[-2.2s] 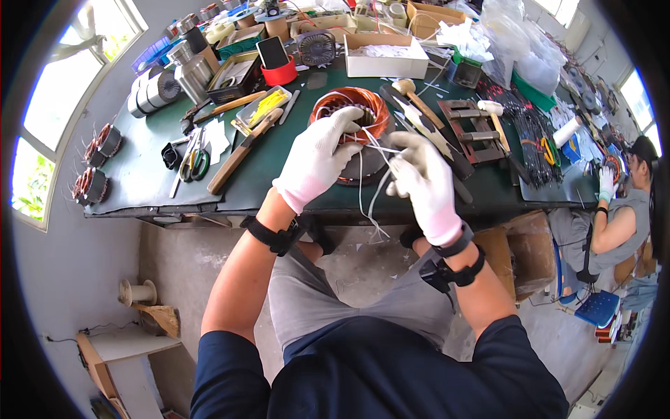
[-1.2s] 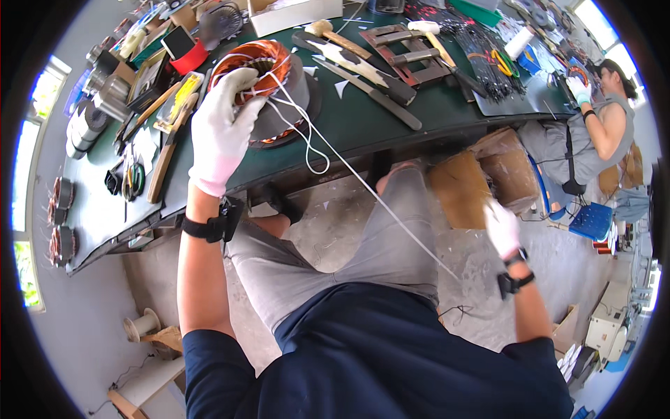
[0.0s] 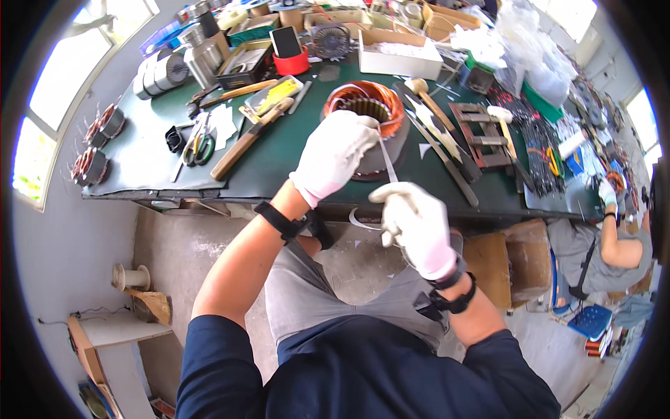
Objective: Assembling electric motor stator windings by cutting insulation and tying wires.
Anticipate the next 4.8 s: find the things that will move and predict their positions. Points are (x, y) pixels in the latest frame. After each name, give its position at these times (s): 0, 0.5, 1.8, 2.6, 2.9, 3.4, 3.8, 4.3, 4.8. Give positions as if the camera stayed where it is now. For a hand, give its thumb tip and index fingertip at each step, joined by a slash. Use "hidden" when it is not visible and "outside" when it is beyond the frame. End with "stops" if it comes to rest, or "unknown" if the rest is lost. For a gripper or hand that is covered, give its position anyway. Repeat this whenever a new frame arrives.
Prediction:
white lacing cord: (389, 171) (393, 181) (393, 177) (402, 170) (421, 175) (411, 200) (389, 199) (425, 207) (391, 183)
left hand: (370, 144)/(376, 138) (371, 136)/(373, 117) (363, 136)/(375, 95) (375, 142)/(386, 113) (368, 141)/(377, 116) (377, 143)/(388, 123) (371, 144)/(378, 120) (373, 144)/(382, 125) (367, 148)/(376, 130)
right hand: (394, 189)/(378, 188) (413, 141)/(395, 156) (397, 150)/(407, 118) (409, 165)/(406, 148) (491, 223)/(471, 218) (491, 318)/(491, 316) (403, 242)/(398, 228) (494, 256)/(493, 244) (399, 109)/(385, 112)

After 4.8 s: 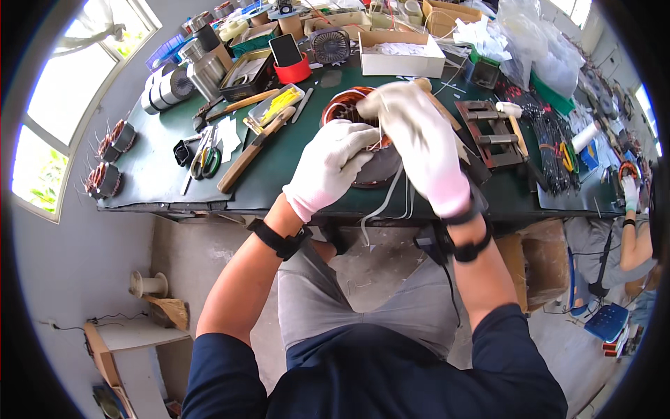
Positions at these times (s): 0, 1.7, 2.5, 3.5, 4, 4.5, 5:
white lacing cord: (389, 194) (378, 200) (387, 184) (428, 216) (429, 222) (391, 182) (391, 173)
right hand: (392, 117)/(377, 122) (385, 178)/(388, 159) (394, 193)/(388, 185) (501, 281)/(503, 279) (463, 300)/(461, 292) (393, 186)/(378, 193) (424, 149)/(403, 173)

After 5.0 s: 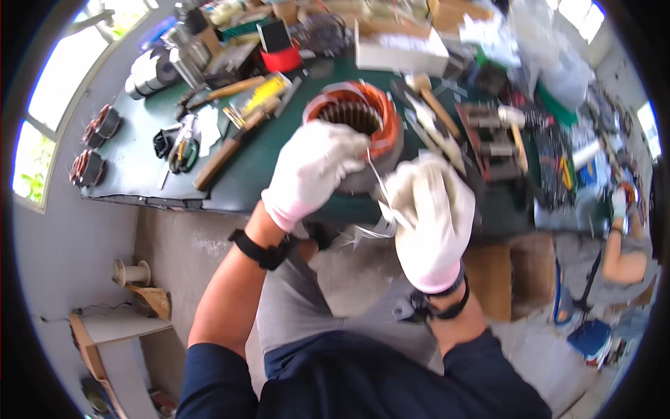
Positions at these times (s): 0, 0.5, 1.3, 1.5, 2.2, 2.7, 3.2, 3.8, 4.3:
white lacing cord: (380, 186) (359, 210) (367, 222) (366, 222) (367, 206) (378, 196) (430, 227) (380, 184) (368, 229)
left hand: (355, 162)/(363, 143) (357, 165)/(358, 146) (347, 163)/(359, 143) (350, 160)/(359, 142) (347, 162)/(364, 118) (354, 162)/(367, 146) (356, 161)/(371, 145) (351, 161)/(363, 148) (346, 161)/(362, 151)
right hand: (421, 165)/(393, 191) (390, 238)/(392, 219) (361, 180)/(372, 166) (360, 178)/(370, 164) (399, 168)/(395, 164) (404, 193)/(400, 177) (474, 346)/(477, 344) (383, 219)/(374, 208) (418, 238)/(415, 220)

